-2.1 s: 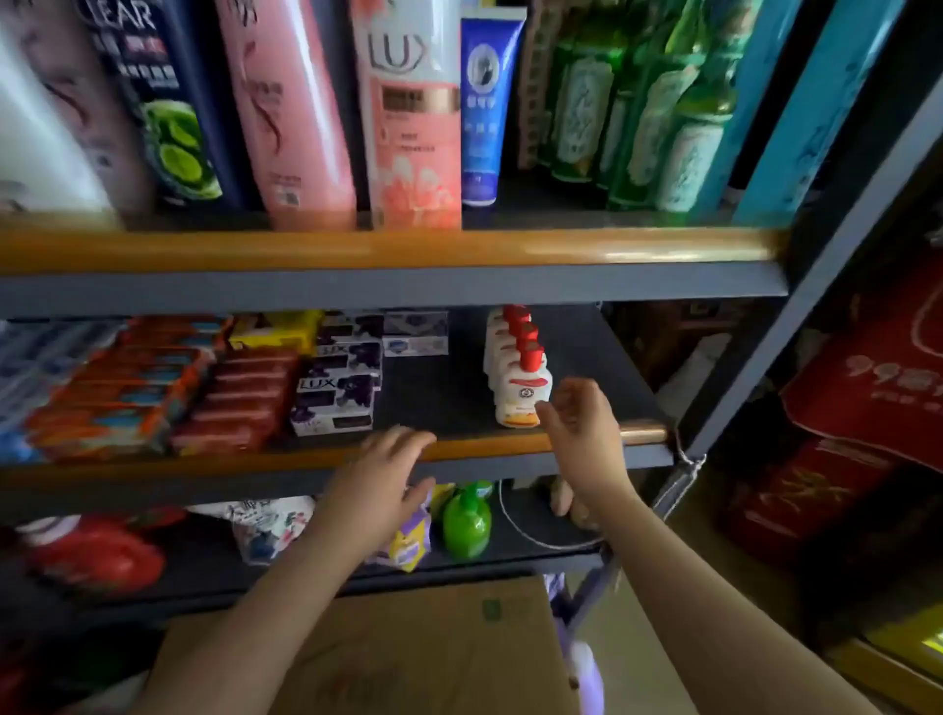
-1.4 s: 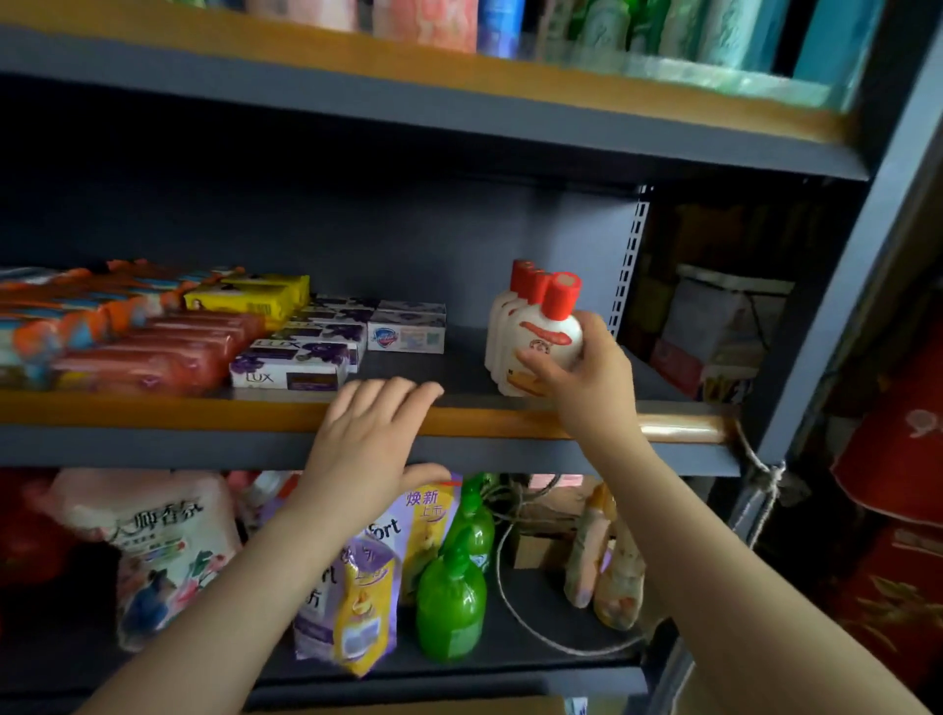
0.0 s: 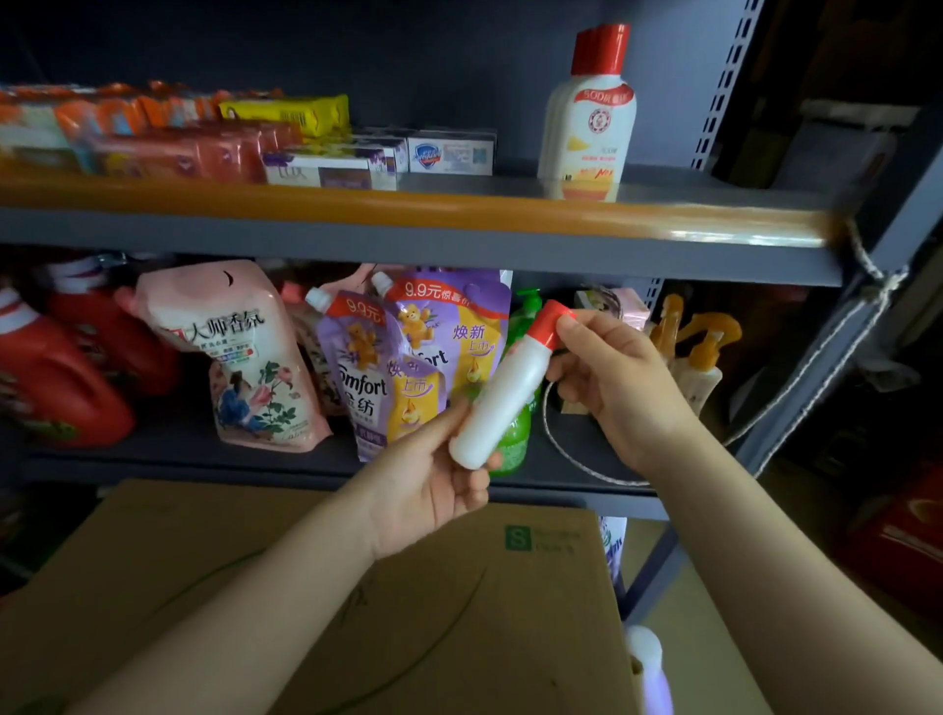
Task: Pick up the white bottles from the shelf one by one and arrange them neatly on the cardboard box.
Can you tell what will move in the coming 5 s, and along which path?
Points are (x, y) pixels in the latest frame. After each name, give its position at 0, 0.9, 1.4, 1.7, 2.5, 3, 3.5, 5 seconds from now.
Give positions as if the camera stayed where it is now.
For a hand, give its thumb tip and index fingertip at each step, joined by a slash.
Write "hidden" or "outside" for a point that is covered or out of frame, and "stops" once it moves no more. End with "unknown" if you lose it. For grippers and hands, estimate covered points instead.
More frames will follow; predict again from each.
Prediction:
white bottle with red cap: (505, 391) (532, 528) (545, 512) stops
white bottle with red cap: (592, 130) (592, 130) (592, 130) (590, 135) (545, 189) (508, 271) (502, 338) (525, 552)
left hand: (476, 399)/(510, 427) (466, 389)/(475, 323) (471, 294)/(479, 182) (481, 294)/(481, 181) (507, 234)/(488, 192) (466, 283)/(509, 288) (482, 295)/(542, 374) (518, 554)/(514, 498)
right hand: (554, 322)/(546, 334) (521, 490)/(536, 433) (620, 111)/(648, 74) (580, 108)/(617, 88) (550, 174)/(546, 151) (544, 205)/(528, 195) (520, 270)/(510, 303) (520, 525)/(512, 493)

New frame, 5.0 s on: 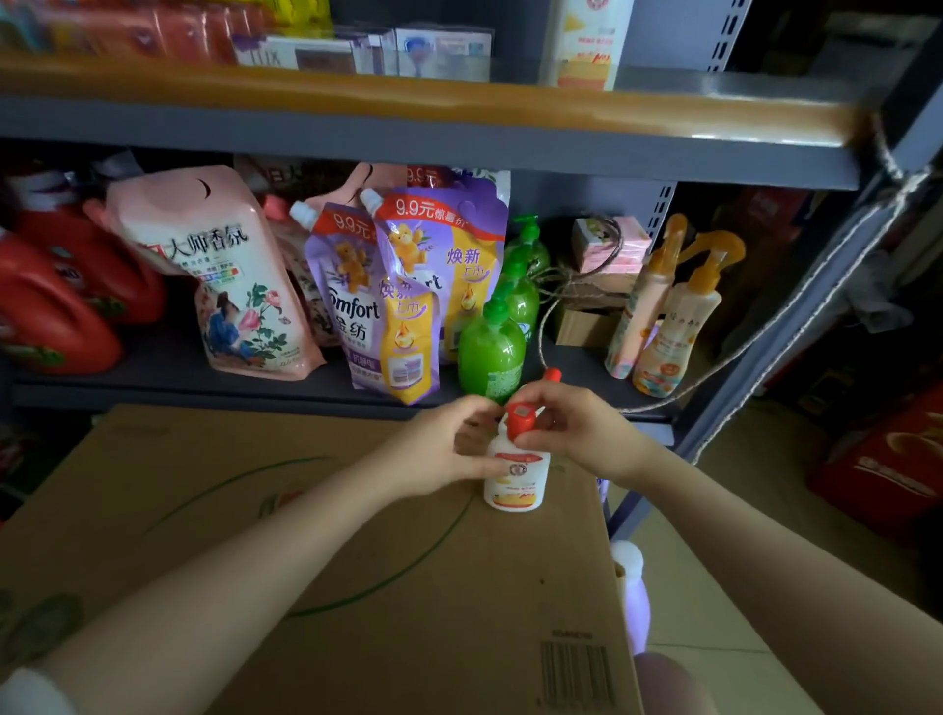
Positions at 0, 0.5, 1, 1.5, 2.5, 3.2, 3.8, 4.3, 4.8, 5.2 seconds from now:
white bottle with red cap: (550, 383) (529, 412) (535, 411) (528, 419) stops
white bottle with red cap: (517, 466) (476, 466) (507, 471) (508, 461) stops
white bottle with red cap: (588, 35) (588, 35) (588, 35) (588, 35) (575, 11) (616, 9) (543, 197) (506, 285) (528, 499) (508, 512)
left hand: (510, 468)/(508, 417) (485, 484)/(484, 439) (507, 484)/(513, 442) (521, 408)/(519, 367) (487, 194)/(470, 69) (592, 90)/outside (523, 200)/(561, 235) (503, 307)/(499, 294) (494, 453)/(496, 408) (469, 379)/(476, 369)
right hand: (513, 441)/(506, 411) (523, 394)/(548, 400) (533, 427)/(540, 397) (559, 351)/(547, 357) (553, 12)/outside outside (577, 123)/(556, 149) (542, 217)/(526, 228) (524, 462)/(508, 421) (515, 493)/(500, 457)

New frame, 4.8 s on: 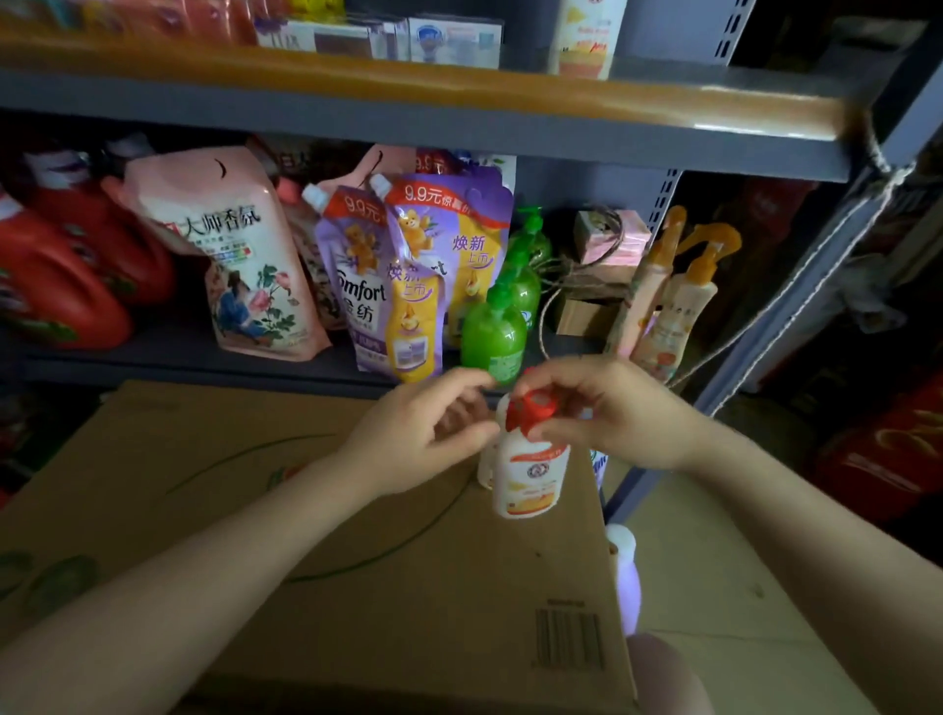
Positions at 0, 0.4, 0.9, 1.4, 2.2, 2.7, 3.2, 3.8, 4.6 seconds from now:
white bottle with red cap: (530, 463) (509, 480) (504, 468) stops
white bottle with red cap: (586, 32) (586, 32) (586, 32) (586, 32) outside (542, 111) (534, 181) (531, 264) (517, 399)
left hand: (498, 424)/(500, 384) (475, 355)/(482, 348) (493, 206)/(495, 88) (495, 179)/(474, 62) (525, 121)/outside (521, 113)/(519, 82) (529, 231)/(528, 168) (515, 247)/(577, 275) (485, 299)/(499, 308)
right hand: (526, 433)/(511, 396) (516, 466)/(502, 433) (586, 149)/(576, 157) outside outside (582, 4)/(546, 71) (559, 113)/(547, 90) (538, 168)/(545, 204) (536, 355)/(520, 334)

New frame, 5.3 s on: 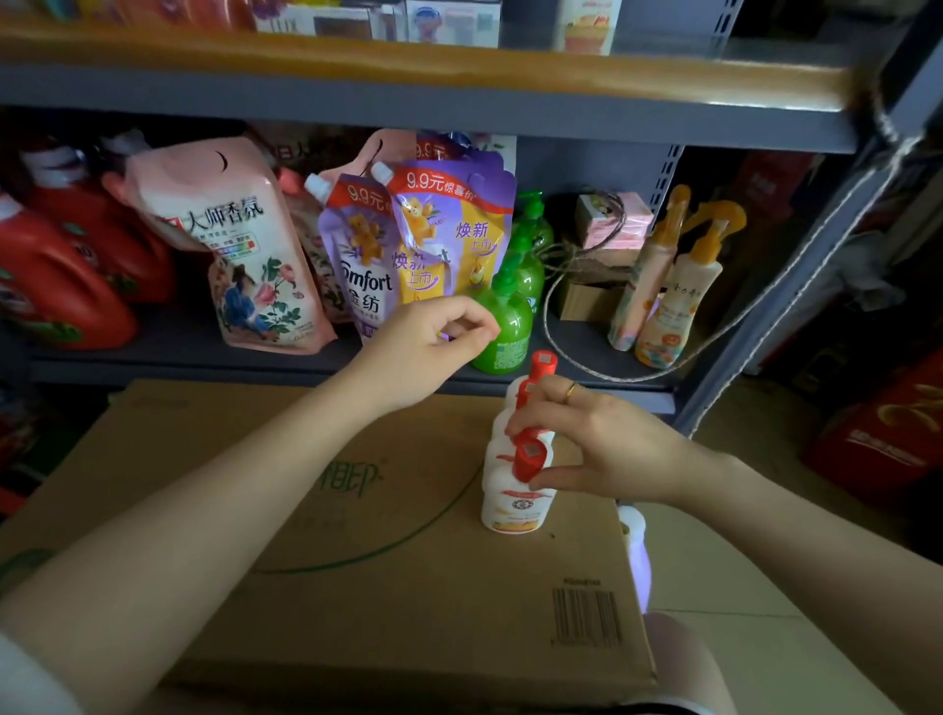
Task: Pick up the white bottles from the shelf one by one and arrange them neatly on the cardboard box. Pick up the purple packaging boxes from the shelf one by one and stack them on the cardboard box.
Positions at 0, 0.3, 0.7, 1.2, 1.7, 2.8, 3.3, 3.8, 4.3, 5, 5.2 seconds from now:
white bottle with red cap: (588, 22) (588, 22) (588, 22) outside outside (538, 232) (556, 279) (543, 339) (533, 509) (524, 505) (524, 505)
left hand: (486, 334)/(500, 337) (498, 214)/(497, 151) (512, 141)/(504, 19) (508, 146)/(485, 62) (516, 139)/(500, 21) (528, 243)/(534, 217) (527, 286)/(559, 309) (574, 362)/(557, 345) (482, 398)/(499, 401) (405, 191)/(389, 114) (360, 164)/(327, 34)
right hand: (526, 481)/(506, 433) (562, 236)/(558, 228) outside outside outside (525, 174)/(523, 168) (557, 192)/(551, 213) (557, 253)/(538, 266) (539, 484)/(516, 443) (496, 198)/(494, 197) (488, 3)/(478, 15)

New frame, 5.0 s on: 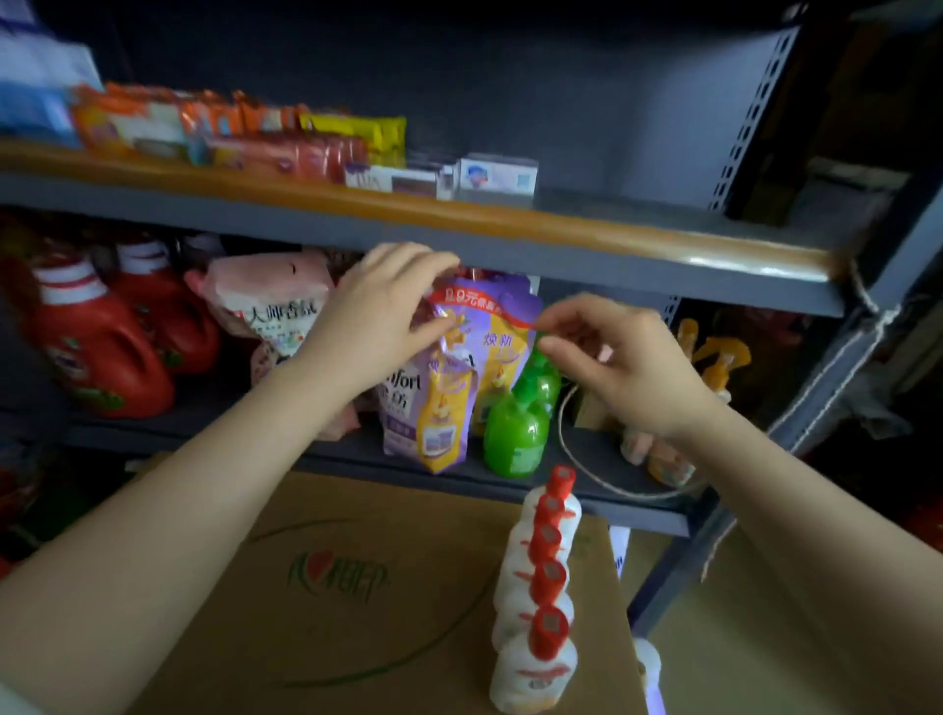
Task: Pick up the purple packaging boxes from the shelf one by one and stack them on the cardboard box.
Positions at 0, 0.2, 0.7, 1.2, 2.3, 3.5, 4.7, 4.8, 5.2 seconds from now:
purple and white Safeguard soap box: (497, 177) (497, 177) (497, 177) (498, 184) (519, 210) (529, 307) (499, 387) (508, 382) (455, 438)
left hand: (454, 319)/(449, 259) (416, 291)/(406, 196) (410, 287)/(396, 197) (421, 269)/(403, 194) (506, 212)/(479, 185) (488, 350)/(468, 271) (515, 439)/(501, 323) (491, 427)/(484, 336) (431, 447)/(429, 408)
right hand: (537, 340)/(533, 335) (539, 193)/(530, 199) (510, 169)/(510, 142) (514, 196)/(512, 187) (512, 291)/(551, 192) (550, 368)/(574, 270) (516, 419)/(531, 342) (523, 408)/(550, 335) (493, 445)/(493, 397)

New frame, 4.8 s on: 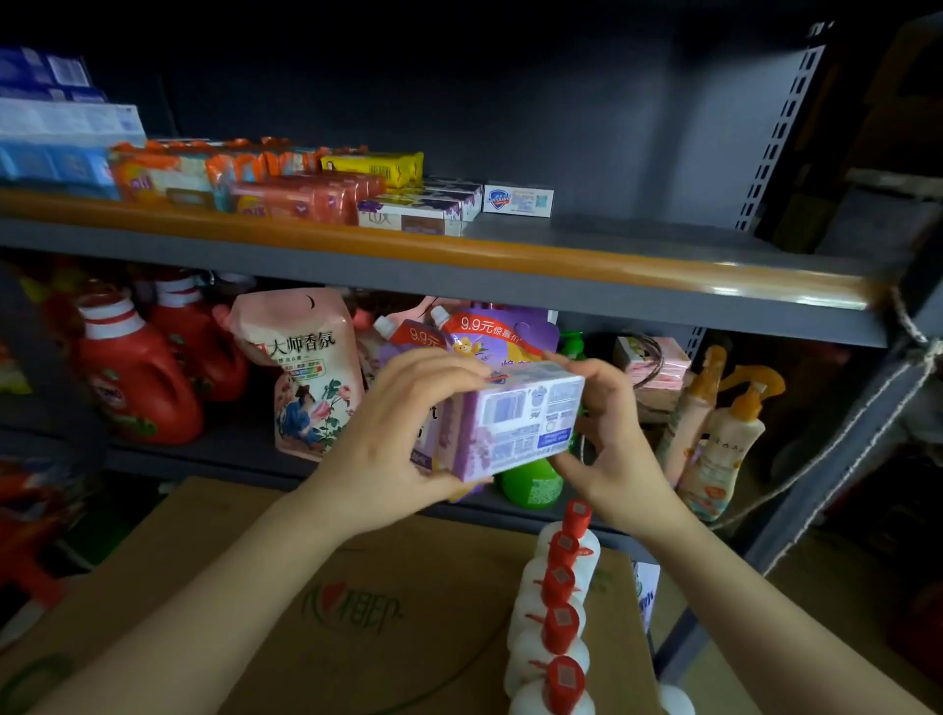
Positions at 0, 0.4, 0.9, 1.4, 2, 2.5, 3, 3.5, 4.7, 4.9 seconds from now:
purple and white Safeguard soap box: (508, 422) (456, 478) (446, 488) (470, 554) stops
purple and white Safeguard soap box: (517, 199) (517, 199) (517, 199) (517, 199) (517, 199) (517, 199) (518, 192) (517, 195) (444, 277) (450, 300)
left hand: (495, 464)/(486, 371) (436, 483)/(436, 441) (422, 476)/(423, 490) (457, 526)/(432, 563) (433, 285)/(431, 248) (442, 203)/(432, 217) (439, 202)/(424, 234) (436, 203)/(424, 234) (419, 296)/(412, 260) (424, 324)/(439, 309)
right hand: (532, 441)/(558, 367) (500, 482)/(502, 429) (465, 494)/(507, 517) (537, 441)/(534, 449) (525, 261)/(522, 287) (543, 193)/(539, 184) (530, 220)/(519, 215) (523, 207)/(531, 173) (481, 282)/(495, 236) (468, 333)/(478, 243)

